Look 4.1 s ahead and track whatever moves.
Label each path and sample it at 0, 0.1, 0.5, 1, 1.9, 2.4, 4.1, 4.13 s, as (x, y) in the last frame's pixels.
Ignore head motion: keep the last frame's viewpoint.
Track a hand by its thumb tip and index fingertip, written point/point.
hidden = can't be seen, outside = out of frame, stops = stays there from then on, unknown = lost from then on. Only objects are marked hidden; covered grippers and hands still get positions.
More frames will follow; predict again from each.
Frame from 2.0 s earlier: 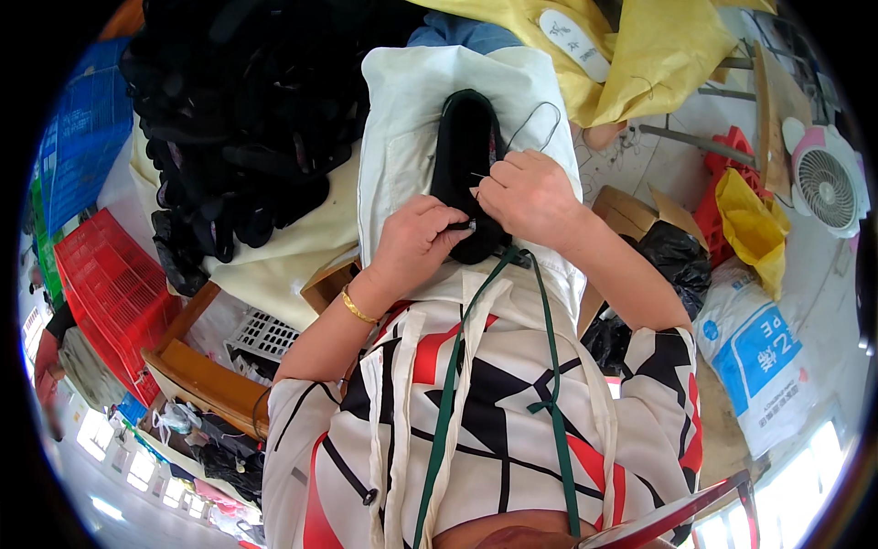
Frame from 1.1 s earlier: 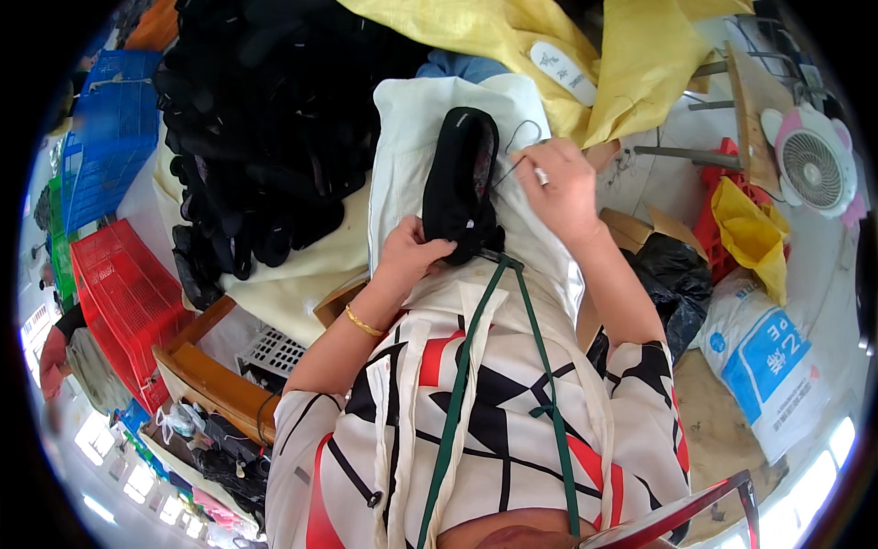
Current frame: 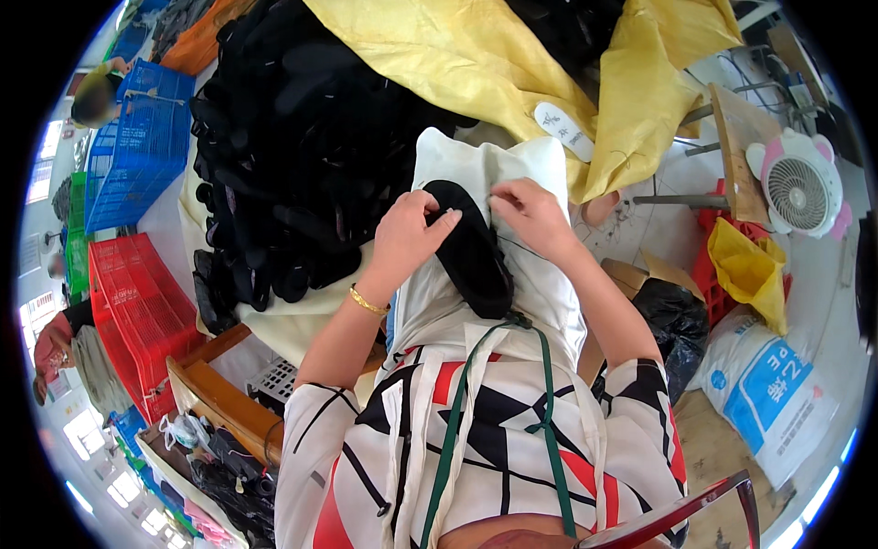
needle with black thread: (494, 200) (474, 195) (512, 213) (504, 215) (490, 218) (534, 217) (501, 209) (501, 208)
left hand: (450, 217)/(432, 213) (448, 223)/(431, 213) (441, 230)/(432, 222) (443, 237)/(434, 233) (432, 209)/(423, 223) (438, 220)/(437, 211) (434, 211)/(431, 219) (434, 210)/(431, 219)
right hand: (498, 206)/(498, 194) (466, 204)/(467, 187) (462, 231)/(460, 216) (457, 233)/(466, 227) (519, 189)/(525, 214) (566, 220)/(565, 217) (455, 222)/(456, 222) (456, 222)/(456, 222)

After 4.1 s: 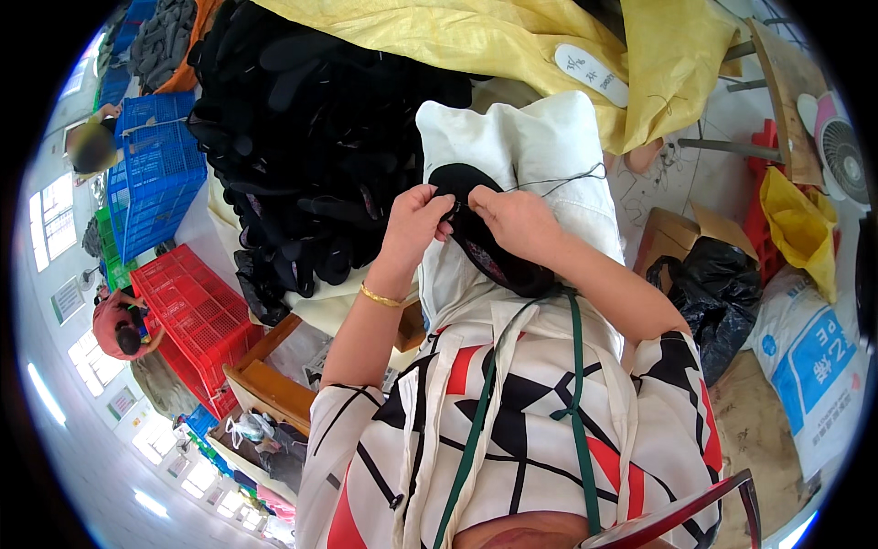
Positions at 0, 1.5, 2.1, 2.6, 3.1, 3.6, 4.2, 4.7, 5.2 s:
black cloth shoe: (487, 236) (491, 238) (497, 229) (495, 233) (498, 236) (472, 230) (492, 274) stops
needle with black thread: (528, 185) (537, 190) (627, 148) (552, 152) (528, 142) (514, 166) (582, 242) (601, 235) (592, 227)
left hand: (452, 197)/(451, 206) (461, 195)/(460, 201) (461, 192)/(458, 204) (457, 205)/(452, 193) (475, 216)/(451, 189) (453, 192)/(458, 169) (495, 237)/(504, 218) (512, 246)/(501, 247) (504, 246)/(492, 242)
right hand: (478, 208)/(479, 206) (456, 181)/(458, 179) (759, 135)/(762, 150) (521, 189)/(509, 180) (484, 119)/(486, 162) (532, 124)/(534, 181) (592, 205)/(561, 207) (624, 264)/(631, 246) (529, 239)/(531, 234)

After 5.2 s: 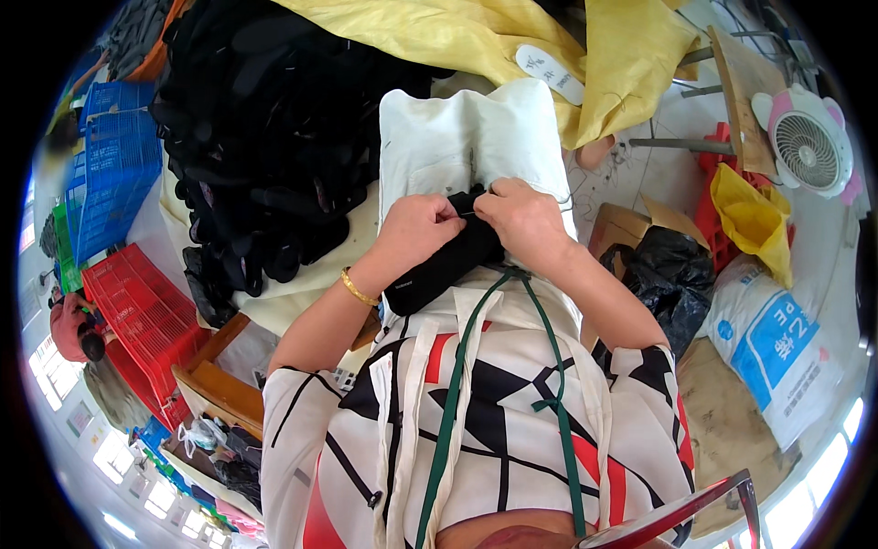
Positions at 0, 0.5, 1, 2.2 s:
needle with black thread: (549, 203) (541, 197) (581, 196) (530, 201)
left hand: (461, 224)/(449, 222) (458, 214)/(452, 220) (448, 214)/(448, 219) (464, 205)/(456, 182)
right hand: (487, 215)/(489, 211) (472, 212)/(470, 206) (665, 192)/(665, 196) (554, 204)/(551, 185)

